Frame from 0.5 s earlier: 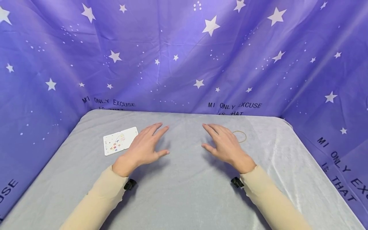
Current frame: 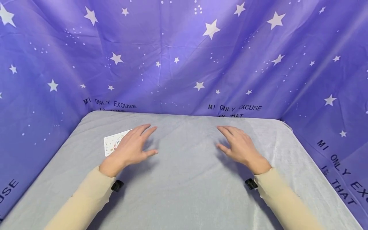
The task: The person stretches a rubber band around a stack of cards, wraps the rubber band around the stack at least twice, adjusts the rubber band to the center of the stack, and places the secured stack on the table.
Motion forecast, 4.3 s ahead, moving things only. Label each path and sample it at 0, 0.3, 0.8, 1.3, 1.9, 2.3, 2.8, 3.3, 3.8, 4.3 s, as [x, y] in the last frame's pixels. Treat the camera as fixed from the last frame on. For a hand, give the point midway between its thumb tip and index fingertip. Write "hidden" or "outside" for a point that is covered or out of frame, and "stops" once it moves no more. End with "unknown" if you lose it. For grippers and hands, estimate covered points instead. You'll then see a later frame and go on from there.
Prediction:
left hand: [159, 140] [149, 139] [136, 140] [127, 141] [121, 142] [120, 144] stops
right hand: [220, 136] [229, 136] [233, 138] [235, 141] [235, 142] [236, 144] stops

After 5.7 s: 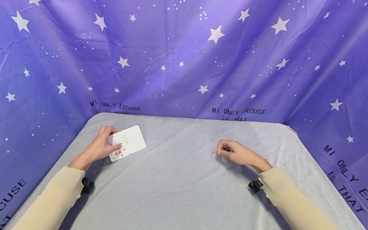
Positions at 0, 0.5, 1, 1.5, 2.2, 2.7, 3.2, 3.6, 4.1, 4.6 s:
stack of white cards with colorful print: [127, 143] [126, 144] [126, 145] [139, 143] [166, 143] [179, 144] [180, 144] [180, 145] [181, 147] [183, 151]
yellow rubber band: [216, 154] [212, 153] [207, 156] [202, 151] [203, 145] [206, 144] [204, 141] [205, 140] [200, 141] [199, 143]
left hand: [120, 140] [119, 139] [120, 141] [132, 140] [161, 141] [173, 141] [175, 142] [175, 143] [176, 144] [178, 148]
right hand: [222, 155] [219, 151] [213, 154] [209, 149] [207, 143] [209, 140] [209, 141] [206, 144] [200, 145] [198, 146]

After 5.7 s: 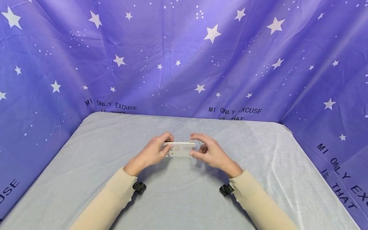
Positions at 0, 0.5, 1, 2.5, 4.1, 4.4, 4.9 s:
stack of white cards with colorful print: [179, 149] [179, 149] hidden [185, 144] [173, 128] stops
yellow rubber band: [194, 144] [194, 144] [194, 144] [196, 144] [191, 135] [188, 135] [184, 136]
right hand: [192, 147] [192, 147] [192, 147] [195, 146] [207, 146] [211, 138] [202, 138]

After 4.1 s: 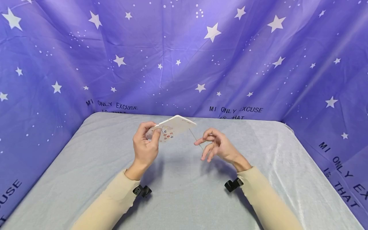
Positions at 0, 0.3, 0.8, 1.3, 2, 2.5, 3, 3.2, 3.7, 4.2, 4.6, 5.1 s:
stack of white cards with colorful print: [173, 128] [172, 127] [171, 127] [191, 149] [193, 149] [188, 147] [189, 149] [190, 148] [187, 143] [183, 138] stops
yellow rubber band: [192, 134] [188, 134] [185, 135] [201, 154] [197, 152] [199, 151] [198, 152] [198, 152] [193, 145] [190, 141] [189, 136] [193, 135]
left hand: [160, 127] [158, 127] [157, 128] [176, 148] [183, 151] [179, 150] [179, 150] [178, 149] [175, 145] [174, 140] stops
right hand: [208, 145] [212, 138] [203, 138] [201, 144] [200, 141] [196, 144] [195, 146] [196, 146] [205, 139] [206, 132] [207, 133] [204, 138]

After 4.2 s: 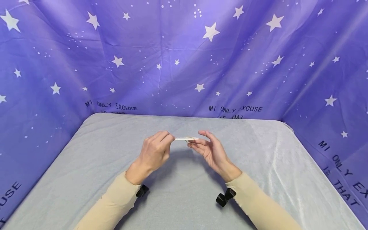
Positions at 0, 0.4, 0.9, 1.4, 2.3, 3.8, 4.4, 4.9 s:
stack of white cards with colorful print: [182, 139] [180, 137] [182, 137] [180, 137] [183, 146] [184, 149] stops
yellow rubber band: [189, 141] [188, 136] [192, 135] [193, 132] [185, 136] [184, 141] stops
right hand: [206, 132] [207, 133] [203, 138] [201, 137] [202, 138] [200, 142] stops

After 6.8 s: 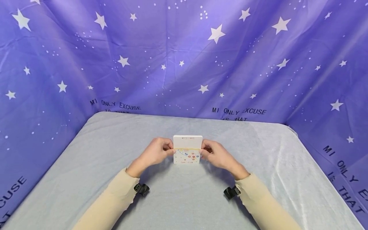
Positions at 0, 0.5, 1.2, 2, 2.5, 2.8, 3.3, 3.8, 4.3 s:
left hand: [176, 153] [176, 148] [176, 154] [177, 150] [178, 154] [178, 155] [179, 160] stops
right hand: [204, 153] [203, 148] [203, 152] [202, 149] [202, 151] [201, 154] [201, 158] [201, 160] [201, 161]

